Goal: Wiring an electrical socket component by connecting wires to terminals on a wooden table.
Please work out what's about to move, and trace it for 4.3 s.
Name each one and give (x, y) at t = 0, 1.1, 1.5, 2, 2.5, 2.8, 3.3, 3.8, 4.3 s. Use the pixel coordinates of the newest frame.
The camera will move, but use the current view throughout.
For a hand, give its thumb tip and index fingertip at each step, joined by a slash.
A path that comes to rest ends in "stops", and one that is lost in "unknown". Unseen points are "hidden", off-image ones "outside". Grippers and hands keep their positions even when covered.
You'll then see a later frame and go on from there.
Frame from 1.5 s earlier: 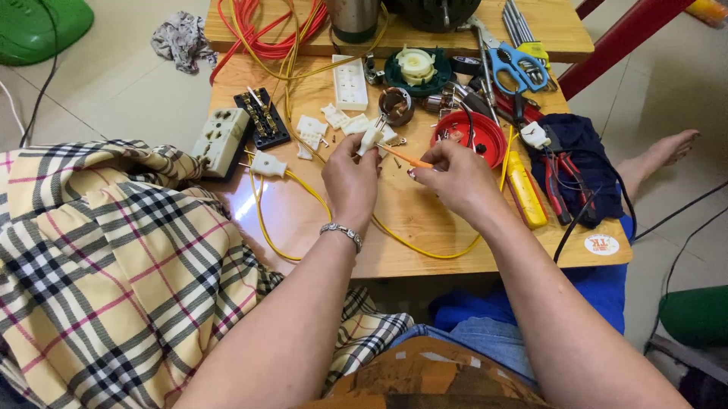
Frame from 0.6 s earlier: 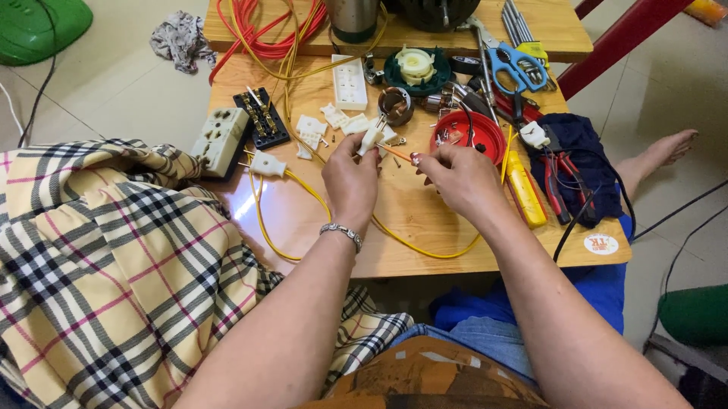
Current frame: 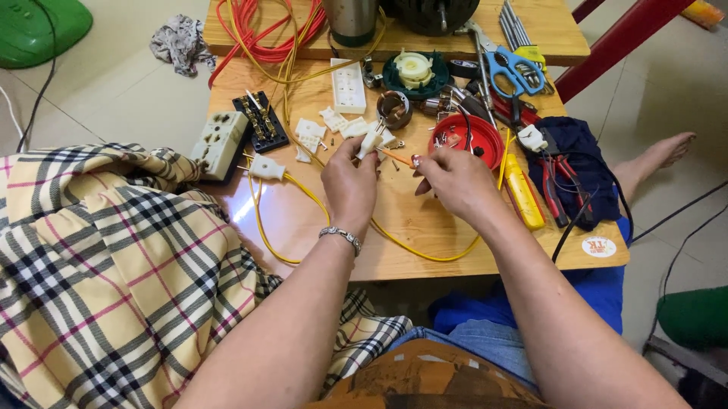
right hand: (420, 167)/(420, 177) (417, 172)/(416, 167) (420, 169)/(415, 170) (415, 173)/(415, 163) (417, 172)/(411, 168) stops

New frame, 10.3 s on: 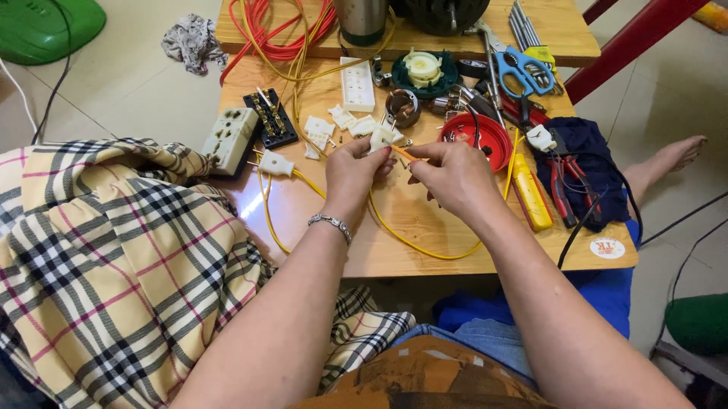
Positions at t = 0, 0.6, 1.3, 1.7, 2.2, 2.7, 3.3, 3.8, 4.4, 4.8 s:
orange tester screwdriver: (407, 156) (406, 155) (406, 158) (409, 159) (433, 142) (423, 149) (421, 147) (419, 145) (419, 145) hidden
white plug with yellow cord: (383, 137) (385, 138) (387, 140) (389, 137) (374, 124) (385, 119) (378, 125) (376, 133) (385, 134) (383, 137)
left hand: (387, 148)/(373, 141) (386, 152)/(378, 139) (387, 155)/(380, 140) (389, 155)/(381, 140) (384, 133)/(360, 120) (401, 128)/(385, 111) (373, 101)/(377, 118) (366, 105)/(363, 123) (378, 109)/(368, 120) (363, 118)/(356, 112)
right hand: (419, 171)/(411, 155) (420, 165)/(410, 154) (415, 161)/(412, 159) (421, 162)/(416, 162) (436, 153)/(434, 145) (420, 165)/(422, 152) (386, 162)/(380, 156) (393, 171)/(384, 165) (399, 175)/(391, 171) (402, 179)/(398, 166)

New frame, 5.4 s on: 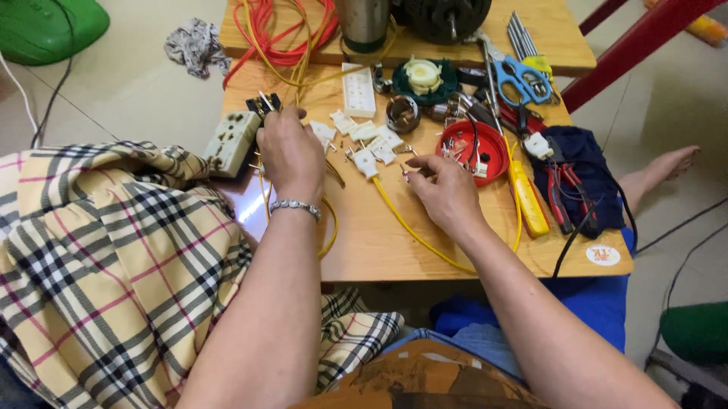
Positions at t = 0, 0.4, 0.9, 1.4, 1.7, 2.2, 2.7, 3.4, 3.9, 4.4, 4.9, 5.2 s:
black knife switch with brass terminals: (264, 107) (264, 107) (264, 107) (304, 107) (314, 104) (319, 88) (426, 124) (420, 157) (405, 143) (400, 139) (403, 139) (413, 134)
left hand: (306, 129)/(302, 118) (281, 142)/(283, 132) (294, 142)/(293, 138) (307, 121)/(296, 121) (305, 95)/(299, 103) (299, 73)/(308, 77) (442, 161)/(437, 150) (394, 115)/(391, 133) (387, 104)/(383, 120) (396, 117)/(386, 121) (398, 115)/(389, 120) (409, 119)/(392, 124)
right hand: (410, 178)/(409, 165) (406, 171)/(404, 157) (404, 175)/(399, 161) (416, 175)/(409, 159) (415, 176)/(407, 161) (406, 173)/(401, 164) (460, 120)/(415, 137) (414, 168)/(418, 140) (408, 174)/(413, 147) (412, 171)/(415, 142) (419, 162)/(423, 141) (425, 158)/(432, 138)

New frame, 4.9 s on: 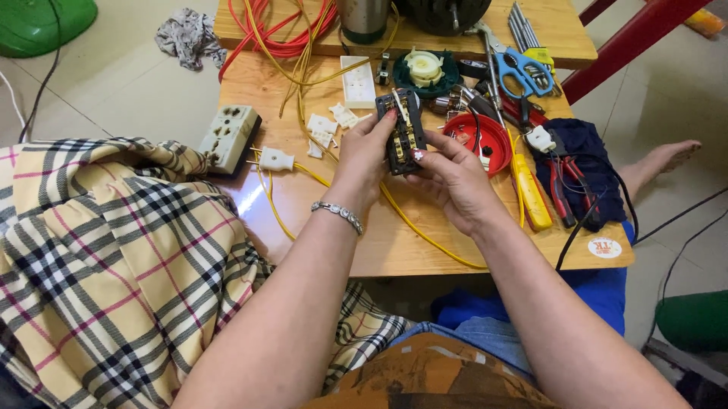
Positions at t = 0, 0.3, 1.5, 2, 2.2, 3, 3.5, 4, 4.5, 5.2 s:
white plug with yellow cord: (430, 242) (430, 242) (430, 242) (467, 265) (468, 263) (456, 264) (451, 265) (447, 267) (440, 262) (440, 272)
black knife switch with brass terminals: (403, 132) (413, 126) (391, 120) (409, 130) (418, 149) (411, 167) stops
left hand: (397, 107)/(386, 112) (408, 111)/(390, 116) (406, 126)/(389, 124) (416, 145)/(402, 130) (414, 160)/(404, 142) (404, 115)/(408, 120) (421, 111)/(416, 111) (407, 103)/(405, 109) (413, 93)/(423, 94) (421, 93)/(418, 94)
right hand: (418, 156)/(422, 134) (424, 151)/(431, 130) (478, 161)/(484, 150) (513, 158)/(516, 156) (498, 148)/(506, 144) (454, 129)/(457, 123) (444, 134)/(439, 121) (447, 127)/(443, 118) (460, 124)/(454, 117) (438, 132)/(428, 131)

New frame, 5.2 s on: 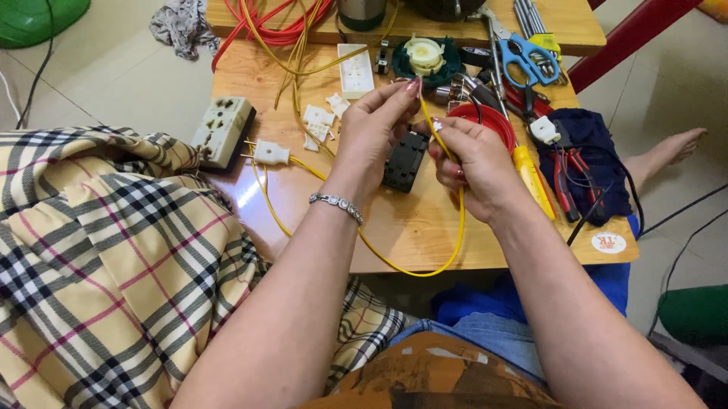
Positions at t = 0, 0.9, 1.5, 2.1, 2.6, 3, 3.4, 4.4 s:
white plug with yellow cord: (438, 272) (441, 259) (438, 271) (434, 276) (435, 271) (440, 266) (439, 272) (450, 282)
left hand: (418, 83)/(415, 84) (402, 85)/(402, 91) (418, 86)/(419, 87) (426, 88)/(428, 81) (412, 89)/(412, 84) (411, 86)/(415, 86) (419, 86)/(422, 64) (422, 96)/(422, 100)
right hand: (436, 124)/(426, 123) (437, 121)/(430, 118) (447, 116)/(434, 139) (449, 118)/(446, 140) (423, 123)/(431, 121) (440, 112)/(437, 125) (454, 110)/(442, 137) (458, 111)/(450, 133)

